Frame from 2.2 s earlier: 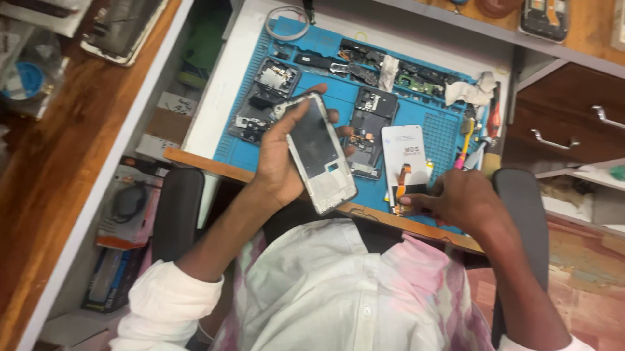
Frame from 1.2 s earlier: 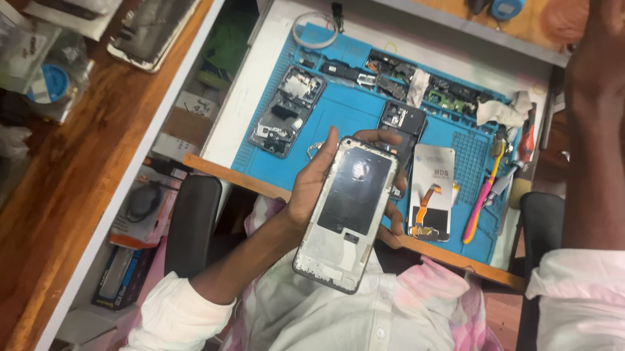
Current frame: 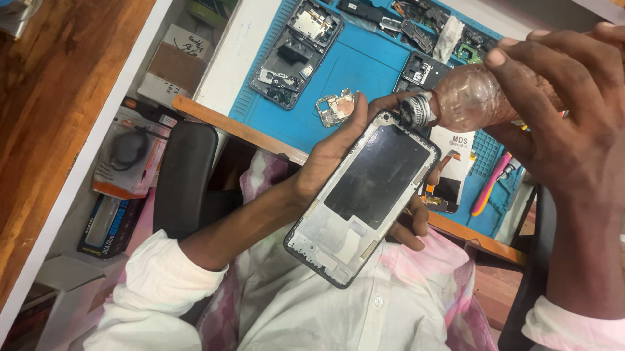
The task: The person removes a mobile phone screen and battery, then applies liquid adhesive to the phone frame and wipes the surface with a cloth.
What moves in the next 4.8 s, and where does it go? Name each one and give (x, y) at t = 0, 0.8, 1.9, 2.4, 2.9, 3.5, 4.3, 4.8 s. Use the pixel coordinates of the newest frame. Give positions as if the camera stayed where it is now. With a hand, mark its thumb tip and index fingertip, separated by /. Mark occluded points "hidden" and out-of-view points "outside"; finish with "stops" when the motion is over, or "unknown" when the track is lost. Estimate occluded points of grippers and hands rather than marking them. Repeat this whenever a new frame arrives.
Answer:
silver and black phone frame: (362, 199) (362, 194) (367, 183) (355, 178) (353, 176) (356, 167) (350, 154) (347, 144)
brownish plastic bottle: (518, 90) (499, 92) (504, 63) (449, 89) (425, 108) (391, 153) (367, 203) (355, 224)
left hand: (355, 96)/(436, 121) (354, 93)/(417, 108) (345, 83)/(413, 102) (332, 77)/(416, 111) (342, 78)/(405, 95) (337, 81)/(384, 86) (325, 64)/(376, 74) (318, 57)/(374, 69)
right hand: (477, 117)/(496, 65) (469, 109)/(471, 64) (470, 102)/(468, 58) (436, 118)/(421, 84) (436, 126)/(414, 90) (417, 154)/(389, 127) (387, 196)/(364, 162) (388, 215)/(360, 179)

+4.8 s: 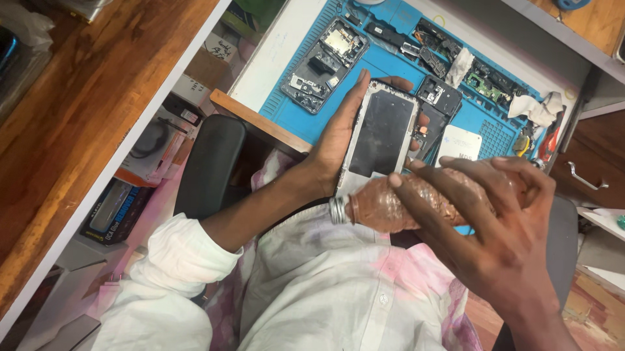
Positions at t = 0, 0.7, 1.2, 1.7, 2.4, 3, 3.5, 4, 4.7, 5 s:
silver and black phone frame: (376, 151) (367, 143) (368, 142) (369, 147) (366, 164) (361, 157) (367, 163) (370, 165) (369, 167) (372, 172)
brownish plastic bottle: (437, 198) (461, 213) (475, 212) (484, 201) (495, 188) (488, 185) (497, 170) (495, 177) (495, 165) (505, 158)
left hand: (360, 71)/(408, 87) (346, 62)/(396, 78) (344, 60)/(396, 77) (356, 65)/(400, 86) (368, 82)/(404, 107) (352, 66)/(407, 98) (369, 75)/(415, 113) (376, 77)/(421, 116) (378, 81)/(424, 119) (390, 86)/(433, 130)
right hand: (413, 217)/(397, 180) (435, 235)/(433, 198) (446, 231)/(453, 192) (457, 217)/(464, 181) (462, 208)/(482, 165) (462, 201)/(486, 162) (463, 188)/(477, 152) (464, 189)/(468, 169) (464, 179)/(471, 162) (475, 167)/(484, 152)

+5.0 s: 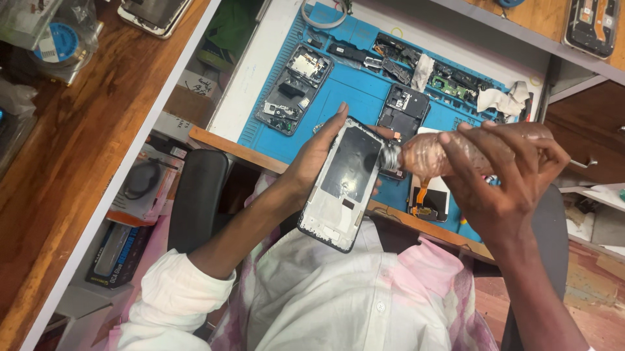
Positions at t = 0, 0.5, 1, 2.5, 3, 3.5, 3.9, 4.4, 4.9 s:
silver and black phone frame: (342, 185) (342, 189) (344, 190) (343, 168) (335, 151) (328, 148) (278, 105) (282, 114) (302, 129)
brownish plastic bottle: (467, 152) (475, 147) (471, 142) hidden (578, 4) stops
phone screen with orange flex cable: (430, 187) (430, 187) (430, 187) (430, 187) (430, 187) (430, 187) (440, 176) (450, 177) (453, 180)
left hand: (342, 105)/(391, 138) (346, 109)/(392, 139) (348, 112)/(391, 146) (312, 91)/(380, 100) (302, 81)/(363, 83) (292, 78)/(353, 80) (208, 62)/(265, 34) (217, 66)/(271, 41) (247, 70)/(306, 59)
right hand: (444, 164)/(445, 150) (456, 158)/(453, 140) (438, 159)/(451, 135) unknown

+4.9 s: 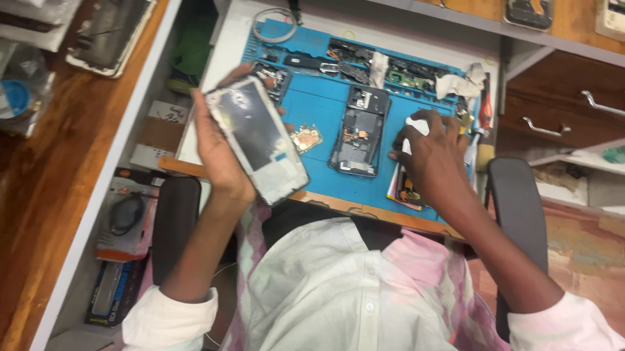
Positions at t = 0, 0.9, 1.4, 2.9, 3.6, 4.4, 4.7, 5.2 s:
silver and black phone frame: (257, 139) (295, 178) (304, 187) (314, 204) (310, 193) (292, 184) (287, 185) (288, 177)
brownish plastic bottle: outside outside outside hidden hidden outside outside (393, 99)
left hand: (191, 93)/(248, 72) (246, 106)/(308, 93) (252, 111)/(316, 98) (257, 122)/(321, 136) (248, 121)/(306, 122) (236, 111)/(297, 119) (232, 112)/(291, 121) (233, 106)/(292, 112)
right hand: (396, 158)/(400, 145) (414, 130)/(406, 126) (400, 142)/(398, 134) (353, 199)/(352, 187) (401, 120)/(393, 110) outside outside (380, 121)/(385, 89)

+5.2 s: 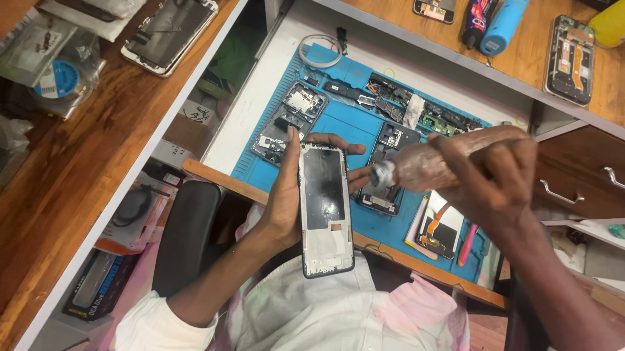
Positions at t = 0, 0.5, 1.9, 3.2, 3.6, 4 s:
brownish plastic bottle: (454, 159) (427, 159) (390, 239) (525, 156) (557, 54) (534, 51)
right hand: (418, 167)/(433, 140) (420, 168)/(402, 151) (418, 231)/(414, 220) (493, 164)/(525, 133) (509, 93)/(526, 53) (523, 91)/(544, 41)

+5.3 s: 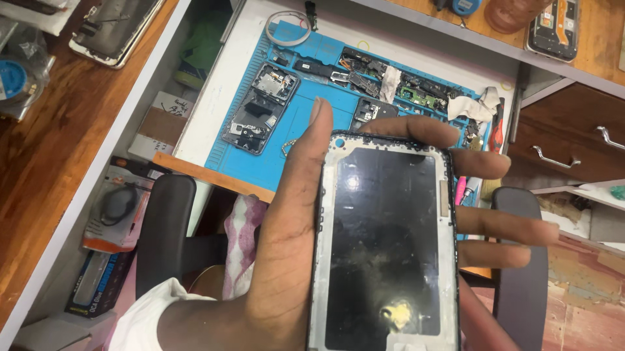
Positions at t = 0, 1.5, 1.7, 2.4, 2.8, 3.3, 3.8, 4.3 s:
silver and black phone frame: (386, 273) (398, 279) (400, 296) (374, 275) (394, 287) (330, 160) stops
small metal blade: hidden hidden hidden hidden hidden (369, 207) (360, 216) (360, 216)
left hand: (299, 95)/(433, 125) (300, 118)/(466, 127) (310, 123)/(496, 156) (291, 106)/(447, 110) (322, 97)/(471, 156) (299, 83)/(354, 92) (292, 83)/(351, 94) (298, 84)/(355, 100)
right hand: (388, 241)/(388, 209) (375, 239)/(375, 213) (372, 235)/(372, 209) (378, 232)/(378, 209) (374, 230)/(374, 209) (384, 218)/(377, 202) (499, 103)/(510, 96) (494, 108)/(465, 98)

